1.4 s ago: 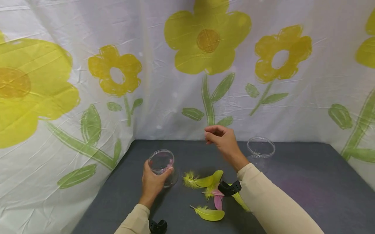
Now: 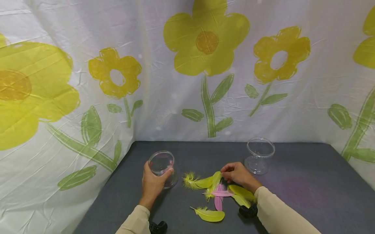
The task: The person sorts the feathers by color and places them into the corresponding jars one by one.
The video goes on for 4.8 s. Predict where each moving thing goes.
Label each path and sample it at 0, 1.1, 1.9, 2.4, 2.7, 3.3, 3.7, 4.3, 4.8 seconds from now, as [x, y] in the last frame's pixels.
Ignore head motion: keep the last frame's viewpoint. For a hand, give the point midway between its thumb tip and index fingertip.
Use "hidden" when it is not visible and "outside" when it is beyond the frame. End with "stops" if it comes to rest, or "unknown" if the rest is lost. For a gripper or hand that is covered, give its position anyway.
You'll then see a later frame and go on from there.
fluffy pink feather: [219, 198] [224, 176] [215, 158] [195, 149] [182, 147] [168, 155] [166, 164] stops
right hand: [217, 173] [224, 159] [221, 141] [202, 132] [189, 130] [174, 138] [170, 149] [170, 156] [201, 151]

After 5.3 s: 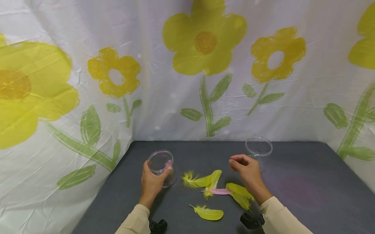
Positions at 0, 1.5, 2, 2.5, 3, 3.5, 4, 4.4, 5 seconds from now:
slim pink feather: [219, 191] [219, 191] [219, 191] [219, 191] [219, 191] [219, 191] [219, 191] [217, 192] [224, 176]
right hand: [226, 159] [229, 181] [221, 188] [227, 184] [226, 189] [226, 178] [227, 189] [225, 190] [227, 168]

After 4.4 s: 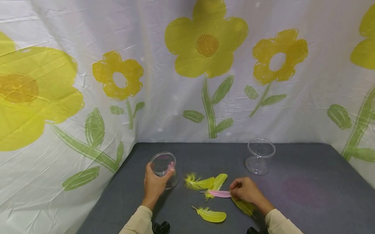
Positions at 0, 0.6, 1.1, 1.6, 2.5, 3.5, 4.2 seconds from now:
slim pink feather: [220, 194] [227, 177] [225, 181] [225, 181] [225, 178] [188, 145] [167, 162]
right hand: [227, 192] [229, 170] [219, 150] [222, 157] [223, 165] [191, 135] [168, 152]

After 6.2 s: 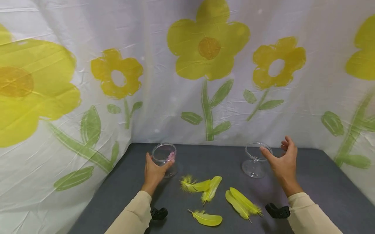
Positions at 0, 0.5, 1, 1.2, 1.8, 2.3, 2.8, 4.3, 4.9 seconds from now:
clear plastic jar: [257, 160] [257, 160] [257, 161] [258, 166] [265, 184] [266, 188] stops
slim pink feather: [171, 157] [167, 164] stops
fluffy yellow feather: [195, 185] [195, 185] [195, 185] [195, 185] [195, 185] [195, 185] [198, 184] [271, 183] [273, 185]
left hand: [157, 156] [161, 171] [175, 184] [176, 182] [174, 178] [178, 179] [180, 176] [249, 168] [259, 174]
right hand: [269, 142] [261, 150] [257, 152] [259, 157] [265, 175] [266, 179] stops

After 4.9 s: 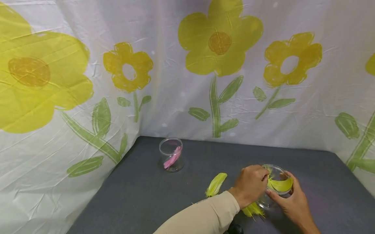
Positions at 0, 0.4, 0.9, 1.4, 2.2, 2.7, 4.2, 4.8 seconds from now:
fluffy yellow feather: [279, 184] [270, 198] [263, 195] [261, 191] [262, 190] [262, 191] [262, 193] hidden
curved yellow feather: [212, 213] [212, 213] [212, 213] [212, 213] [212, 213] [210, 212] [270, 176] [270, 191]
left hand: [265, 173] [264, 178] [263, 174] [244, 169] [190, 190] [190, 198] [249, 166] [260, 173]

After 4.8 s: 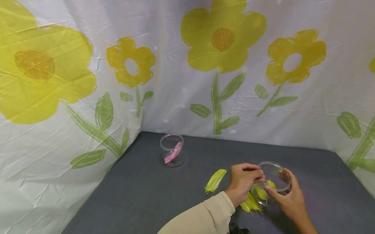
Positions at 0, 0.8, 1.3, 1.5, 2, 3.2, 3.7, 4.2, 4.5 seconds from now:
pale yellow feather: [216, 181] [216, 181] [216, 181] [216, 181] [215, 182] [240, 159] [268, 165] [275, 176] [266, 193]
left hand: [259, 170] [219, 164] [203, 178] [202, 186] [204, 191] [222, 157] [250, 159] [262, 168] [262, 169]

